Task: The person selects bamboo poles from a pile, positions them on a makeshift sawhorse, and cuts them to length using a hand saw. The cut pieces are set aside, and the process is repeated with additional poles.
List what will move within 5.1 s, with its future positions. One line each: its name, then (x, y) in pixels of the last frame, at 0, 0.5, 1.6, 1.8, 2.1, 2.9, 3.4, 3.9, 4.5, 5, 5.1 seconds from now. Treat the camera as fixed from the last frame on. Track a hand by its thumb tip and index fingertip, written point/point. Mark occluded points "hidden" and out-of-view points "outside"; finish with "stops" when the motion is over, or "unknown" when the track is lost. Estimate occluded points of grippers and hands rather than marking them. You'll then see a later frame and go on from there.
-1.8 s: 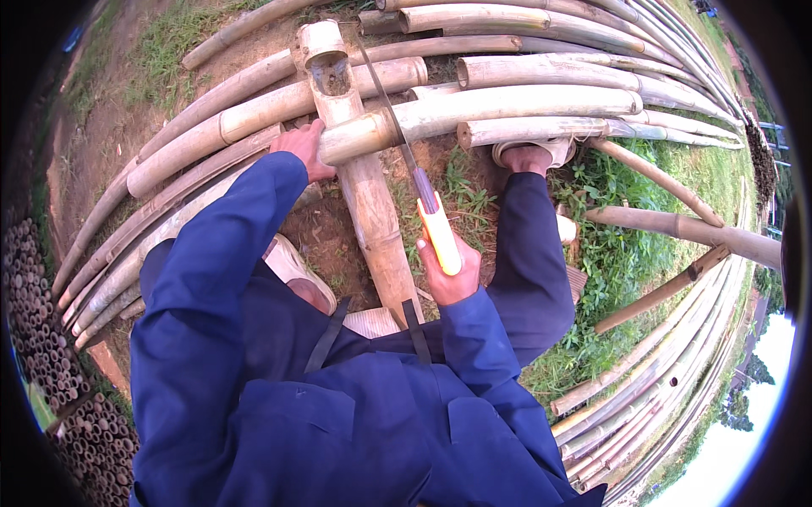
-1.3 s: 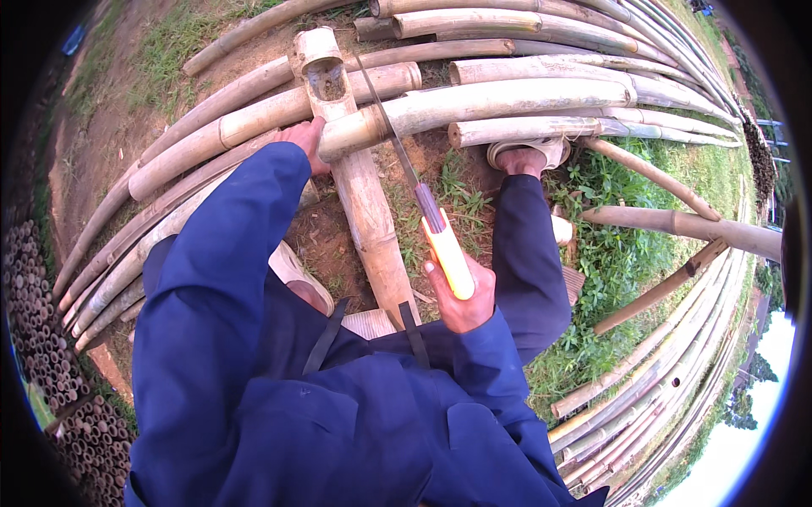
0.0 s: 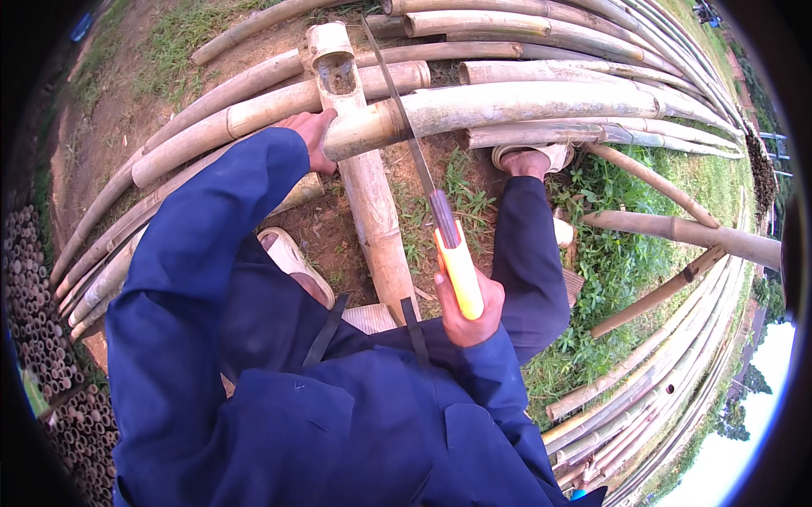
hand saw with orange handle: (429, 185) (415, 144) (424, 173) (437, 214) (440, 235) (431, 220) (422, 205) (423, 217) (422, 215) (430, 245) (421, 216)
short pale bamboo section: (539, 101) (540, 95) (538, 95) (535, 95) (522, 92) (519, 93) (519, 100) stops
thick mottled bamboo pole: (121, 264) (121, 269) (126, 254) (135, 240) (133, 257) (140, 248) (128, 287) (368, 133) (374, 136) stops
left hand: (330, 165)/(334, 122) (329, 160)/(330, 114) (324, 156)/(323, 115) (326, 156)/(326, 115) (325, 154)/(323, 112) (324, 157)/(320, 114) (324, 159)/(322, 116) (322, 167)/(319, 124) (322, 164)/(325, 118) stops
right hand: (440, 276)/(443, 268) (426, 239)/(432, 242) (434, 270)/(441, 262) (445, 298)/(449, 287) (447, 305)/(451, 287) (441, 305)/(442, 290) (431, 290)/(432, 277) (433, 300)/(435, 286) (432, 291)/(434, 280) (440, 317)/(442, 298) (432, 291)/(433, 277)

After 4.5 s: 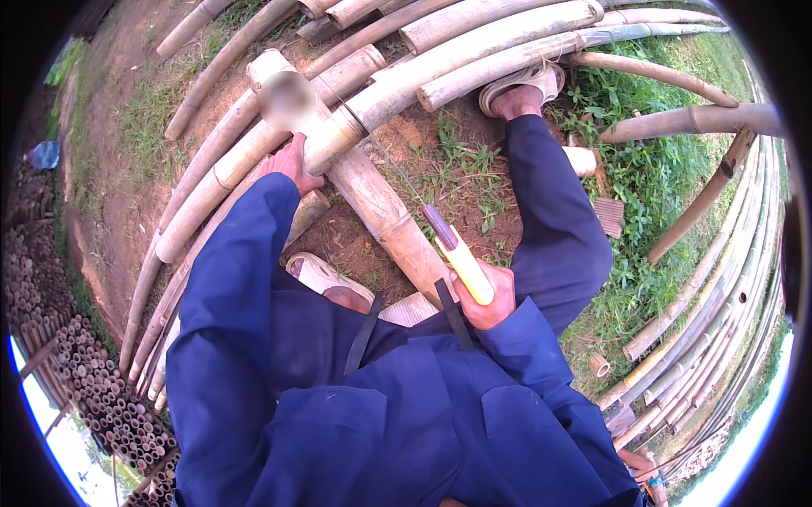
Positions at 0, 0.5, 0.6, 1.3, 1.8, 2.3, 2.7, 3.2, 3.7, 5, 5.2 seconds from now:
hand saw with orange handle: (417, 196) (435, 224) (418, 197) (380, 151) (621, 287) (644, 305) (640, 272) (642, 278) (650, 248) (727, 369) (729, 384)
short pale bamboo section: (472, 46) (472, 47) (474, 44) (468, 44) (468, 44) (497, 34) (510, 31) (474, 28) (351, 65) (513, 251) (563, 270)
thick mottled bamboo pole: (327, 143) (329, 142) (329, 141) (327, 141) (334, 145) (270, 244) stops
left hand: (318, 178)/(304, 136) (319, 178)/(305, 136) (319, 176)/(305, 133) (320, 174)/(306, 131) (315, 181)/(298, 133) (389, 98)/(363, 53) (397, 107)/(379, 73) (342, 110)/(321, 77) (272, 229)/(248, 191) (360, 375)/(355, 321) (437, 361)/(437, 315)
right hand: (452, 270)/(451, 259) (469, 296)/(465, 276) (454, 270)/(451, 255) (415, 218)/(418, 212) (584, 366)/(590, 360) (599, 375)/(604, 370) (591, 361)/(596, 355) (587, 358)/(595, 352) (609, 335)/(615, 322) (667, 400)/(665, 399) (671, 413)/(671, 409)

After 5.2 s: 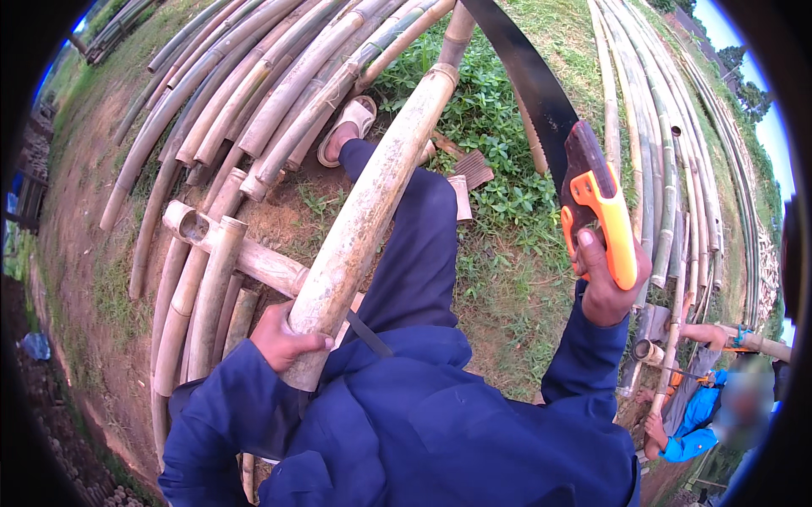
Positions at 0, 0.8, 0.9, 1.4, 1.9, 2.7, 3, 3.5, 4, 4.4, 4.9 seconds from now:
hand saw with orange handle: (558, 120) (645, 149) (642, 142) (510, 116) (482, 87) (426, 91) (315, 101) (250, 125) (251, 132) stops
short pale bamboo section: (368, 215) (457, 232) (481, 226) (467, 234) stops
thick mottled bamboo pole: (207, 317) (207, 317) (207, 317) (207, 317) (207, 317) (207, 317) (207, 317) (216, 384) (208, 411) (202, 407) (187, 432)
left hand: (329, 342)/(325, 314) (455, 308)/(448, 303) (490, 291)/(479, 290) (370, 230)/(352, 206) (272, 217)/(262, 218) (184, 260)/(173, 232) (148, 349)/(133, 350) (206, 420)/(230, 439) (208, 407)/(229, 401) (205, 412)/(222, 408) (201, 453)/(218, 460)
right hand: (586, 228)/(588, 227) (648, 236)/(650, 234) (652, 235)/(653, 233) (586, 197)/(588, 203) (566, 165)/(584, 146) (529, 148)/(530, 154) (410, 139)/(410, 133) (296, 152)/(295, 143) (265, 246)/(225, 222) (268, 247)/(235, 230) (226, 318)/(201, 304)

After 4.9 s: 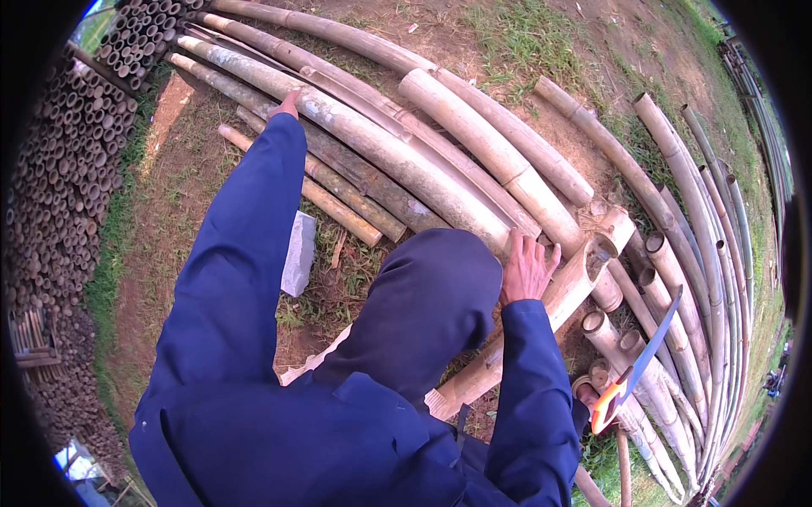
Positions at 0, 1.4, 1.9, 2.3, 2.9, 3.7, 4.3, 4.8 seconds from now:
thick mottled bamboo pole: (349, 127) (348, 146) stops
thin bamboo stick: (368, 120) (389, 132) (383, 137) (385, 139) (355, 165) (315, 203) (302, 188) (302, 188)
split bamboo slat: (425, 146) (425, 146) (425, 146) (425, 146) (425, 146) (425, 146) (427, 157) (474, 324)
left hand: (305, 95)/(290, 110) (468, 199)/(471, 181) (461, 196)/(469, 176) (448, 206)/(459, 185) (428, 228)/(429, 219) (411, 238)/(420, 221) (458, 204)/(469, 181) (432, 213)/(442, 206)
right hand: (494, 259)/(521, 231) (509, 483)/(531, 490) (521, 488)/(535, 497) (532, 485)/(548, 495) (488, 320)/(503, 294) (465, 332)/(481, 327) (480, 333)/(492, 314) (460, 323)/(473, 306)

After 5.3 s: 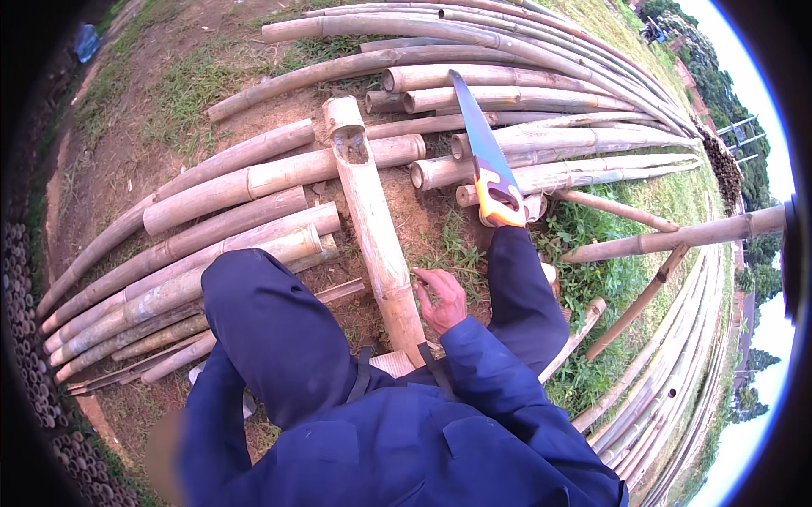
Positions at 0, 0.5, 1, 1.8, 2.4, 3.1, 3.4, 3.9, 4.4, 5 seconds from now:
hand saw with orange handle: (486, 152) (480, 149) (481, 147) (584, 382) (558, 362) (557, 313) (565, 327) (577, 316) stops
long greenish bamboo pole: (584, 179) (584, 179) (584, 179) (584, 179) (584, 179) (584, 179) (584, 179) (584, 179) (566, 178) (594, 164)
left hand: (227, 304)/(221, 292) (189, 269)/(195, 254) (227, 272)/(211, 245) (284, 200)/(280, 178) (274, 221)/(267, 200) (275, 224)/(268, 202) (288, 218)/(284, 204) (443, 179)/(424, 170) (491, 208)/(464, 178) (492, 186)/(474, 177)
right hand: (415, 284)/(415, 269) (474, 227)/(486, 201) (471, 203)/(475, 200) (519, 431)/(522, 438) (509, 384)/(513, 385) (477, 365)/(477, 367) (510, 365)/(506, 364) (535, 328)/(562, 329) (535, 330)/(558, 331) (538, 324)/(563, 324)

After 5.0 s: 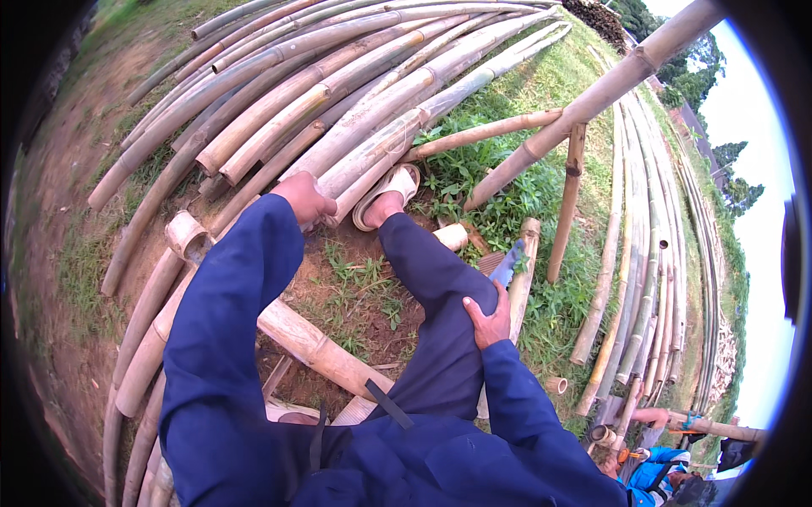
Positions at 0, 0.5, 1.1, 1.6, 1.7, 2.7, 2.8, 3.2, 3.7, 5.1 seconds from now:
split bamboo slat: (277, 376) (277, 376) (277, 376) (277, 376) (277, 376) (223, 464) (223, 463) (229, 453) (233, 460) (178, 430)
long greenish bamboo pole: (425, 114) (278, 214) (313, 248) stops
left hand: (331, 212)/(313, 213) (128, 441)/(113, 419) (102, 389)/(94, 373) (147, 408)/(133, 393) (149, 433)/(141, 423) (230, 452)/(247, 453) (229, 450)/(245, 450) (233, 440)/(248, 438) (233, 437)/(248, 432) (178, 408)/(200, 407)
right hand: (468, 301)/(498, 282) (469, 296)/(499, 275) (470, 288)/(504, 266) (360, 342)/(355, 317) (312, 366)/(300, 347) (286, 358)/(270, 355) (285, 358)/(270, 353) (280, 356)/(268, 348) (278, 377)/(272, 365) (238, 365)/(212, 358)

